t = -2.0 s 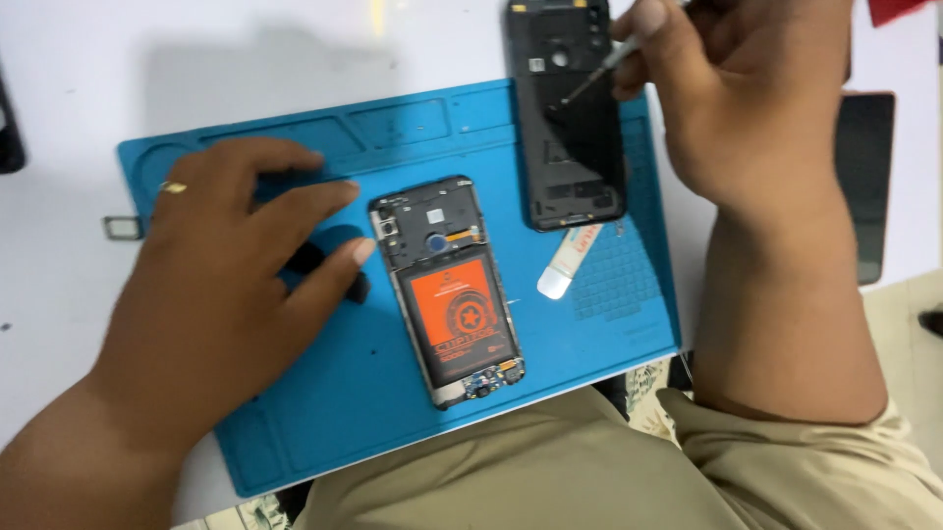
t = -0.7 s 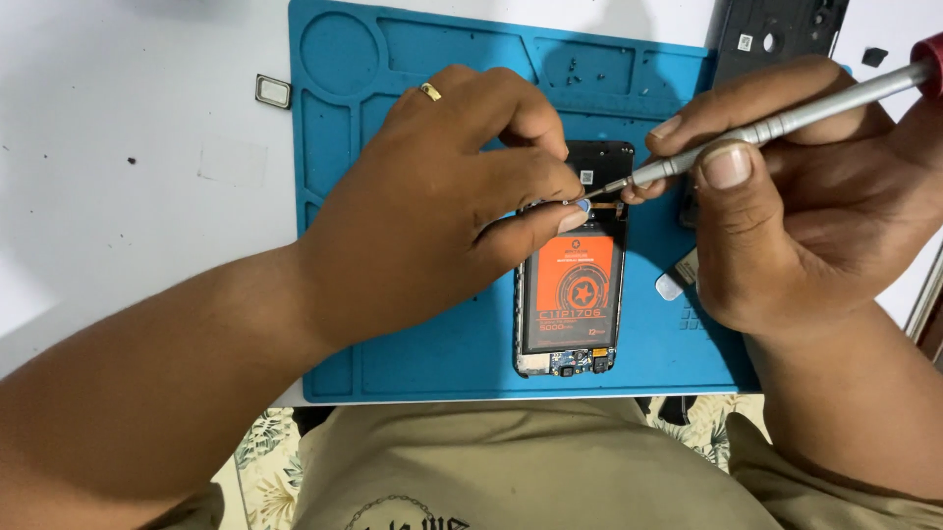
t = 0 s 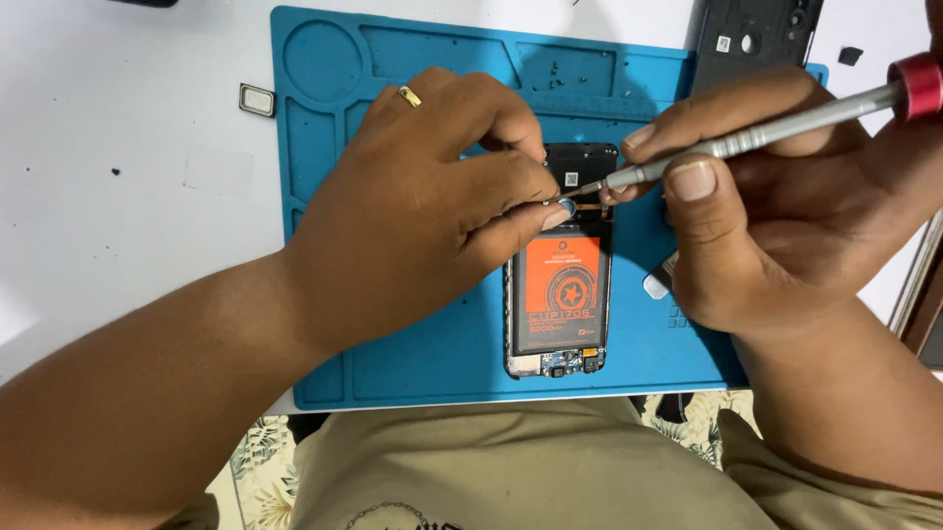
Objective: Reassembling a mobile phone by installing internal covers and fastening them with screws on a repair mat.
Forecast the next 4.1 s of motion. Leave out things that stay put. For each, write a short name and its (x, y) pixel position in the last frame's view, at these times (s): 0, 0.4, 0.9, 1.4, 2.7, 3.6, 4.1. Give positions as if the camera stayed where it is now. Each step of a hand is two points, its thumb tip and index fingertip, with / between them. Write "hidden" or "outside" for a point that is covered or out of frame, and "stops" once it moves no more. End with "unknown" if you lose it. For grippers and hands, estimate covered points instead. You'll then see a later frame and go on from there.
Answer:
silver screwdriver with red cap: (759, 137) (760, 144) (759, 151) (769, 154) (625, 178) (547, 203) (588, 183)
left hand: (549, 198)/(536, 205) (552, 200)/(536, 203) (552, 204)/(539, 198) (521, 201)/(527, 155) (498, 191)/(499, 165) (500, 192)/(511, 159) (498, 191)/(497, 164)
right hand: (689, 157)/(850, 57) (694, 159)/(914, 51) (689, 150)/(930, 38) (688, 159)/(922, 54) (578, 202)/(714, 90) (536, 223)/(569, 173) (553, 203)/(588, 126)

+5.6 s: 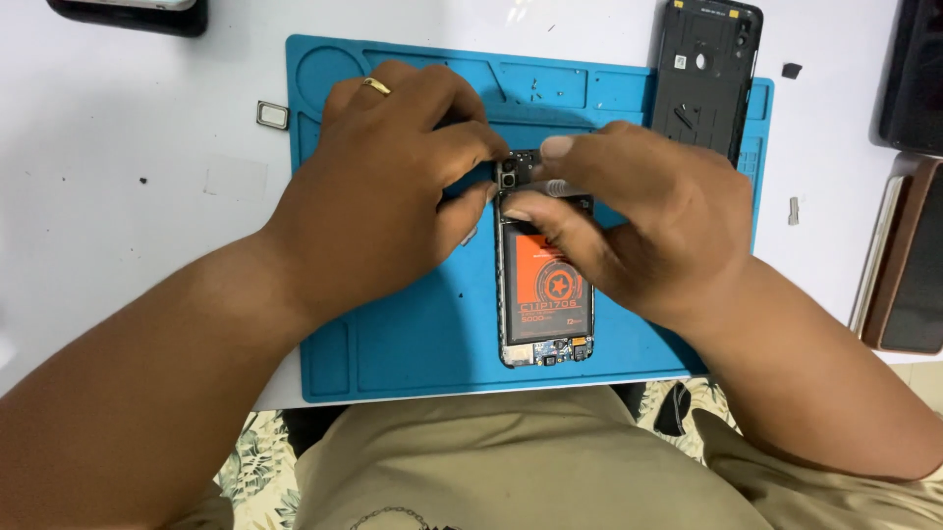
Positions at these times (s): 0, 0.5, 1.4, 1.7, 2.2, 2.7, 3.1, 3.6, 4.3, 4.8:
silver screwdriver with red cap: (560, 185) (561, 178) (588, 168) (809, 42) (761, 56) (759, 57) (767, 55) (716, 102) (719, 123) (716, 130)
left hand: (486, 189)/(497, 163) (487, 190)/(495, 155) (487, 195)/(503, 157) (488, 197)/(499, 157) (482, 199)/(496, 156) (483, 199)/(494, 157) (489, 196)/(499, 155) (545, 202)/(547, 179) (539, 194)/(542, 193) (537, 195)/(540, 191)
right hand: (518, 205)/(555, 139) (545, 195)/(554, 122) (559, 187)/(621, 72) outside (786, 16)/(792, 9) (791, 13)/(786, 24) (793, 12)/outside (657, 104)/outside (649, 135)/(846, 6) (644, 155)/(853, 20)

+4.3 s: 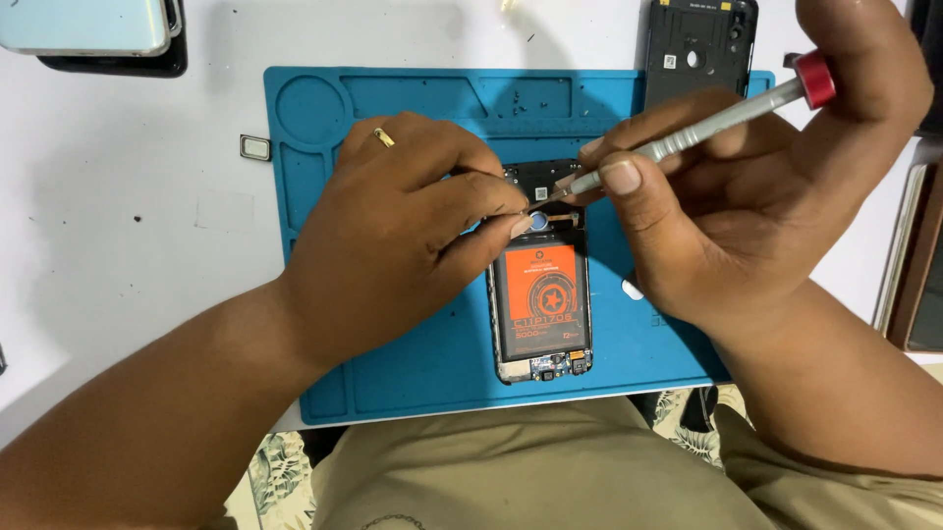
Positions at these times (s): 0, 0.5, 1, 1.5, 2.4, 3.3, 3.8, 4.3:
silver screwdriver with red cap: (687, 138) (684, 147) (686, 148) (731, 123) (736, 122) (697, 118) (768, 88) (753, 105)
tiny screw: hidden hidden hidden (604, 183) (615, 182) (551, 159) (595, 138) (593, 153)
left hand: (514, 215)/(516, 213) (512, 215)/(514, 212) (519, 225)/(516, 204) (491, 238)/(498, 190) (501, 276)/(527, 247) (503, 262)/(508, 243) (453, 184)/(448, 200) (477, 223)/(487, 206)
right hand: (617, 153)/(812, 12) (614, 173)/(818, 27) (631, 147)/(834, 31) (658, 143)/(815, 25) (663, 144)/(762, 46) (637, 140)/(783, 20) (696, 89)/(676, 104) (695, 105)/(672, 105)

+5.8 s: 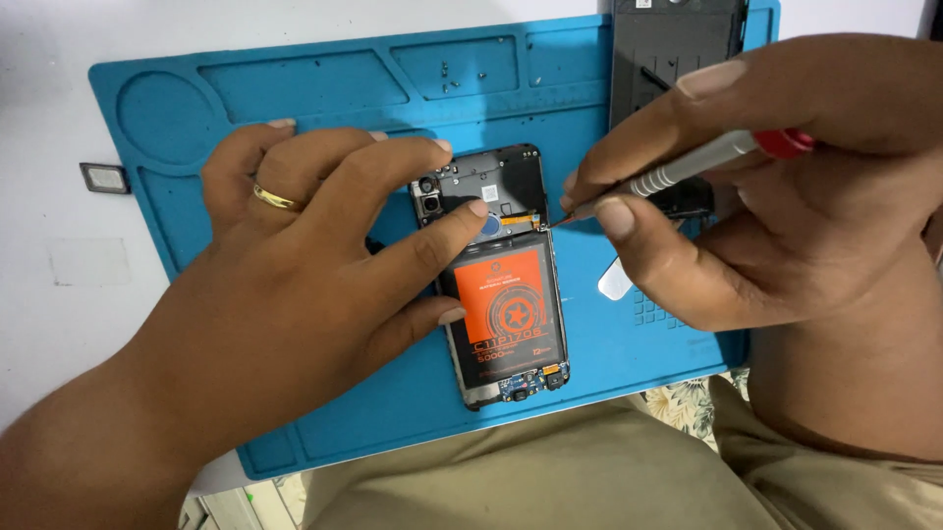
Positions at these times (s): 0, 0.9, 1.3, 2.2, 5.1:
silver screwdriver with red cap: (685, 166) (581, 245) (595, 240) (583, 246) hidden
opened phone with orange battery: (491, 277) (491, 277) (491, 277) (491, 277) (475, 246)
tiny screw: (547, 228) (530, 238) (527, 241) (527, 245) hidden
left hand: (446, 304)/(461, 224) (440, 306)/(425, 174) (433, 306)/(415, 176) (422, 309)/(410, 171) (452, 325)/(487, 225)
right hand: (611, 193)/(693, 49) (635, 281)/(612, 218) (597, 315)/(616, 232) (647, 279)/(610, 246) unknown

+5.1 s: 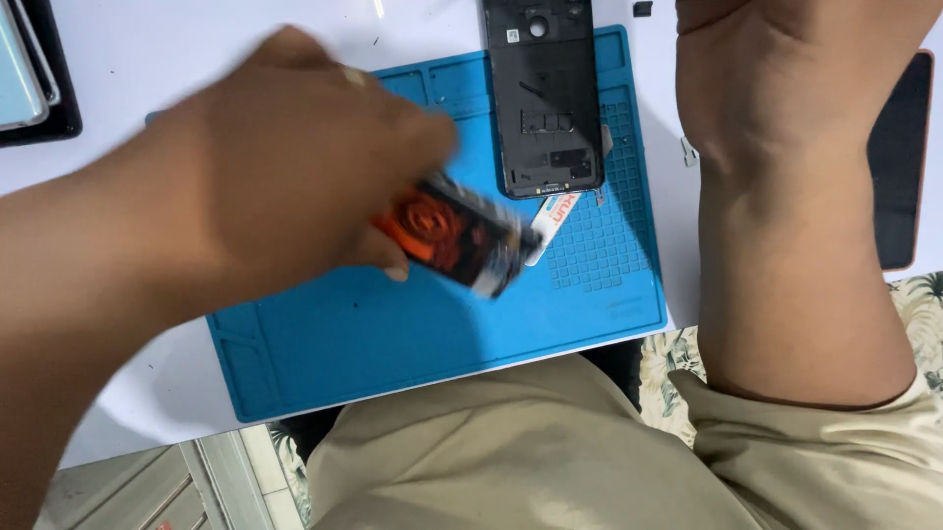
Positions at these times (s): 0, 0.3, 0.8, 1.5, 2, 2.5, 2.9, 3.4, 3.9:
silver screwdriver with red cap: hidden hidden hidden (574, 4) (522, 77) (475, 144) (461, 161) stops
opened phone with orange battery: (413, 218) (392, 209) (434, 266) (447, 266) stops
small black plastic internal cover: (335, 239) (335, 239) (335, 239) (320, 232) (406, 166) (417, 176) stops
left hand: (389, 269)/(405, 191) (389, 212)/(378, 218) (422, 281)/(425, 256) (277, 242)/(291, 191) (359, 190)/(347, 177) (364, 173)/(392, 182) (376, 173)/(380, 175) (376, 179)/(384, 198) (366, 168)/(383, 180)

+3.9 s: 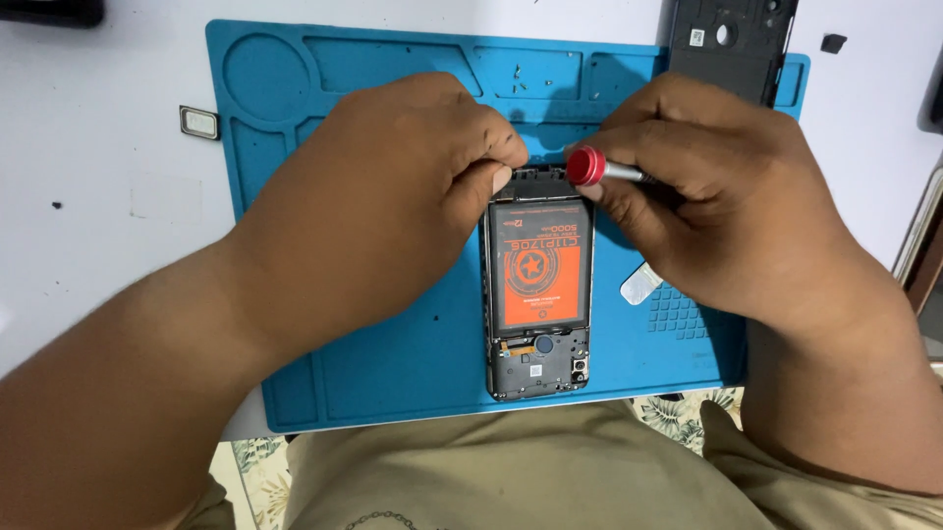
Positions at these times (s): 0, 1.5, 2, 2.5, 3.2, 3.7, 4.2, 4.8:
silver screwdriver with red cap: (619, 171) (626, 192) (604, 168) (588, 181) (594, 174) (613, 173) (604, 170) (691, 148)
small black plastic internal cover: (536, 183) (548, 207) (531, 181) (526, 184) (534, 186) (548, 185) (533, 182) (538, 178)
left hand: (502, 160)/(509, 175) (464, 228)/(484, 170) (488, 175)/(477, 188) (489, 180)/(491, 171) (502, 182)/(481, 192) (523, 176)/(504, 184) (490, 214)/(521, 156) (491, 206)/(509, 159)
right hand: (583, 172)/(574, 159) (604, 195)/(612, 191) (581, 169)/(570, 153) (576, 179)/(560, 164) (568, 181)/(567, 163) (581, 177)/(580, 179) (589, 179)/(601, 179) (639, 171)/(598, 163)

